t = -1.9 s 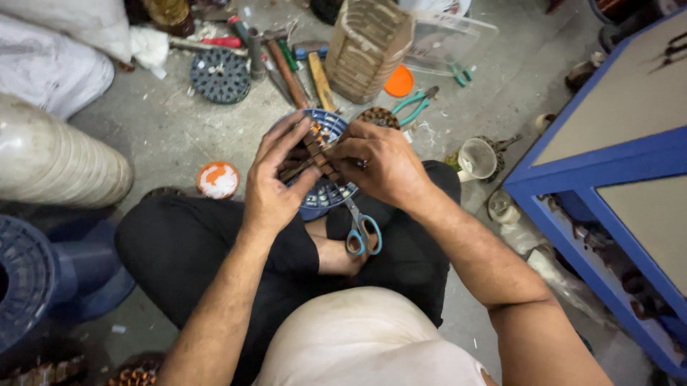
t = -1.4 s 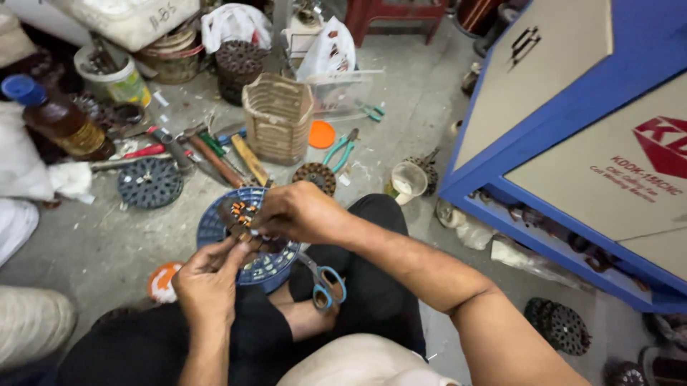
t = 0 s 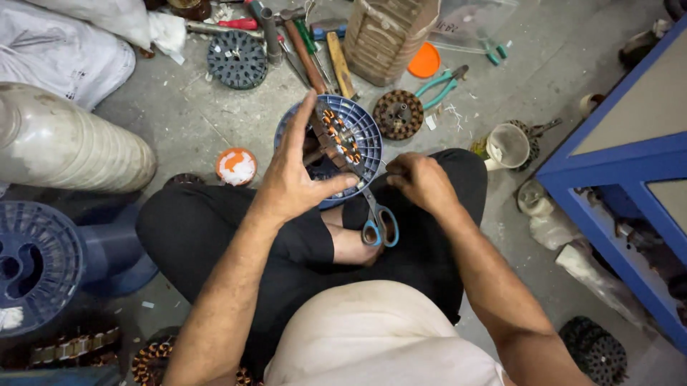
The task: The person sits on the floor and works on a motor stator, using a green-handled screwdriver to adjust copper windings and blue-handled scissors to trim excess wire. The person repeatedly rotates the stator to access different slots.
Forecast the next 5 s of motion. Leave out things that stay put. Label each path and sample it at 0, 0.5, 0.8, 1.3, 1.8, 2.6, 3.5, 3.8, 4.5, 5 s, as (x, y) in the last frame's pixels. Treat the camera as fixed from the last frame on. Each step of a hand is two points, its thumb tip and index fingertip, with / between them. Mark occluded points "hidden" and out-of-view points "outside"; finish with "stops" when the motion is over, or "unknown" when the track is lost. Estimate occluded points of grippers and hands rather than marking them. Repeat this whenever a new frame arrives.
green-handled screwdriver: hidden hidden hidden (427, 166) (391, 196) (410, 192) (409, 182) (410, 191) (390, 183) (388, 169)
left hand: (354, 183)/(305, 94) (349, 189)/(323, 114) (333, 172)/(323, 117) (336, 171)/(327, 120) (337, 169)/(329, 122) (336, 172)/(329, 127) (337, 171)/(328, 130) (337, 172)/(328, 130) (335, 173)/(326, 129) (350, 187)/(324, 160)
right hand: (392, 181)/(392, 167) (372, 155)/(376, 149) (387, 155)/(388, 142) (388, 172)/(411, 154) (360, 176)/(377, 176) (370, 177)/(385, 186) (370, 174)/(388, 173) (375, 179)/(390, 182) (365, 170)/(368, 168) (355, 163)/(369, 143)

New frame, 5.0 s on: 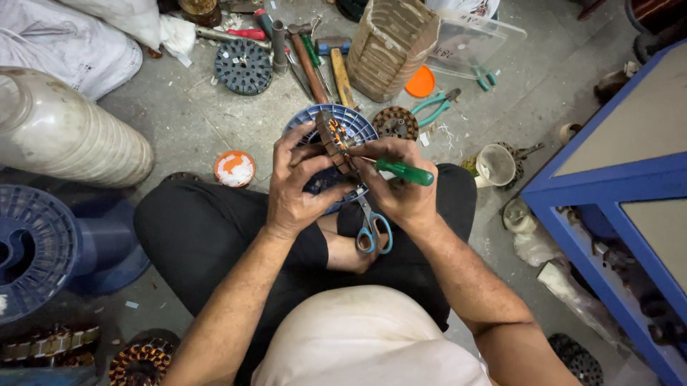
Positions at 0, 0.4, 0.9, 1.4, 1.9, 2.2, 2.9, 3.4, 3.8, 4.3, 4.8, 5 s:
green-handled screwdriver: (393, 168) (381, 167) (393, 116) (371, 106) (349, 88) (370, 110) (388, 133) (389, 145) (390, 156) (391, 171) stops
left hand: (353, 186)/(331, 158) (354, 188)/(337, 166) (357, 185)/(338, 166) (358, 185)/(339, 164) (357, 185)/(337, 162) (357, 182)/(338, 164) (358, 188)/(320, 121) (358, 187)/(325, 114) (357, 194)/(331, 118) (246, 145)/(243, 139) (243, 173)/(239, 159) (241, 162)/(237, 153)
right hand: (361, 162)/(376, 143) (355, 163)/(364, 150) (360, 146)/(373, 108) (353, 141)/(353, 99) (349, 137)/(340, 86) (353, 145)/(362, 113) (396, 164)/(399, 141) (381, 163)/(383, 158) (381, 178)/(382, 163) (366, 232)/(366, 219) stops

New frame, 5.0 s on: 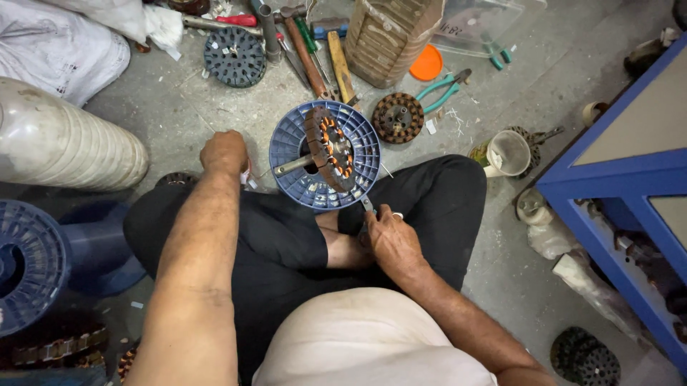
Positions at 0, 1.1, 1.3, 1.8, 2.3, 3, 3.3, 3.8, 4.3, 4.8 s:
blue-handled scissors: (370, 211) (422, 228) (455, 228) (448, 212) (424, 207) (382, 238) (382, 238) (389, 233) (383, 210) (382, 209)
small white insulation paper piece: hidden (343, 216) (401, 221) (403, 231) (383, 230) (369, 186) (369, 184) (367, 188) (339, 198) (335, 193)
left hand: (239, 157)/(235, 147) (338, 223)/(342, 210) (393, 226)/(395, 218) (400, 238)/(401, 228) (377, 235)/(375, 227) (364, 192)/(361, 185) (365, 192)/(362, 185) (363, 195)/(360, 186) (334, 204)/(332, 195) (327, 198)/(328, 188)
right hand: (373, 231)/(370, 213) (425, 269)/(418, 221) (417, 268)/(435, 211) (403, 241)/(426, 198) (388, 245)/(409, 193) (372, 298)/(379, 219) (368, 296)/(379, 218) (373, 281)/(393, 208) (389, 241)/(381, 204) (386, 229)/(388, 227)

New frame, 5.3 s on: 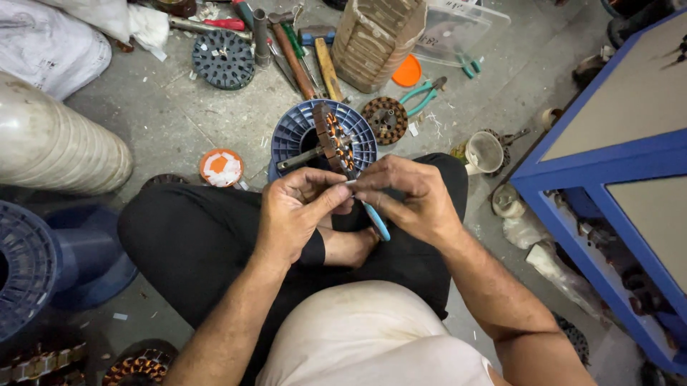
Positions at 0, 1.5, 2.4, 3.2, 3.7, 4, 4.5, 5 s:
small white insulation paper piece: (351, 183) hidden hidden hidden (339, 153) (334, 156) hidden hidden
left hand: (342, 189)/(342, 180) (327, 163)/(325, 123) (331, 173)/(324, 121) (330, 168)/(323, 119) (323, 165)/(309, 140) (319, 160)/(313, 150) (320, 154)/(315, 143) (316, 149)/(304, 114)
right hand: (360, 198)/(357, 183) (352, 165)/(341, 147) (351, 162)/(341, 147) (346, 167)/(342, 149) (352, 154)/(350, 145) (344, 159)/(342, 147) (339, 153)/(339, 129) (392, 138)/(398, 130)

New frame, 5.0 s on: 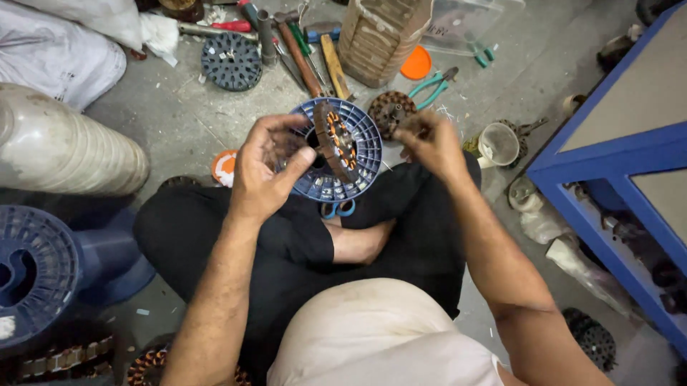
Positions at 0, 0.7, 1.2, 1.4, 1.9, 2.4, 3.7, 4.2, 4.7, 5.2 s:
green-handled screwdriver: hidden (373, 138) (427, 154) (402, 166) (382, 153) (396, 174) (369, 114) (365, 92) (389, 93) hidden
left hand: (313, 155)/(300, 121) (357, 195)/(313, 108) (323, 170)/(321, 110) (321, 170)/(325, 116) (324, 166)/(324, 120) (323, 167)/(323, 119) (341, 184)/(319, 161) (343, 187)/(319, 164) (343, 190)/(310, 142) (353, 193)/(310, 115)
right hand: (395, 137)/(401, 129) (383, 150)/(385, 146) (387, 163)/(410, 145) (362, 168)/(390, 152) (351, 160)/(375, 140) (355, 166)/(378, 159) (339, 142)/(354, 106) (339, 133)/(351, 83) (359, 125)/(374, 87) (379, 162)/(378, 136)

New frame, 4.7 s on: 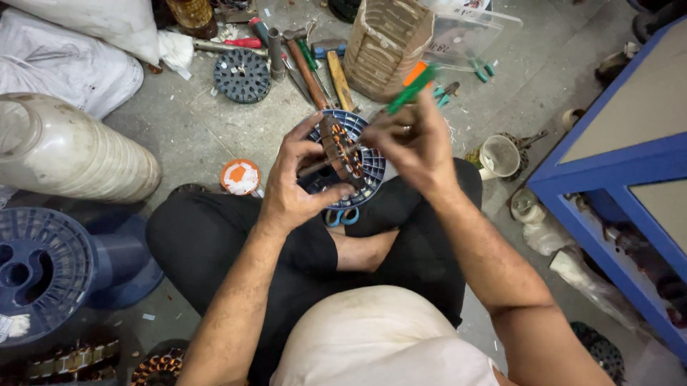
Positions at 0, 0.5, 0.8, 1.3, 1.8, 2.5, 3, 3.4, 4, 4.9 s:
green-handled screwdriver: (400, 101) hidden hidden hidden (395, 156) stops
blue-handled scissors: (342, 216) (342, 216) (342, 216) (343, 219) (378, 211) (400, 262) (406, 271) (412, 269) (425, 210) (421, 203)
small white insulation paper piece: hidden hidden hidden hidden hidden (263, 157) (260, 158) (258, 159) (382, 235) (384, 231)
left hand: (353, 191)/(324, 144) (362, 195)/(326, 118) (257, 126)/(246, 107) (245, 162)/(245, 158) (247, 158)/(243, 154) (256, 154)/(253, 152) (237, 146)/(240, 139) (252, 168)/(249, 160) (377, 240)/(376, 229) (383, 243)/(378, 225)
right hand: (371, 130)/(386, 95) (385, 169)/(385, 144) (365, 182)/(365, 171) (341, 215)/(334, 206) (374, 236)/(371, 215) (418, 266)/(412, 257) (417, 279)/(412, 265) (439, 276)/(415, 265) (388, 243)/(403, 204) (394, 244)/(406, 196)

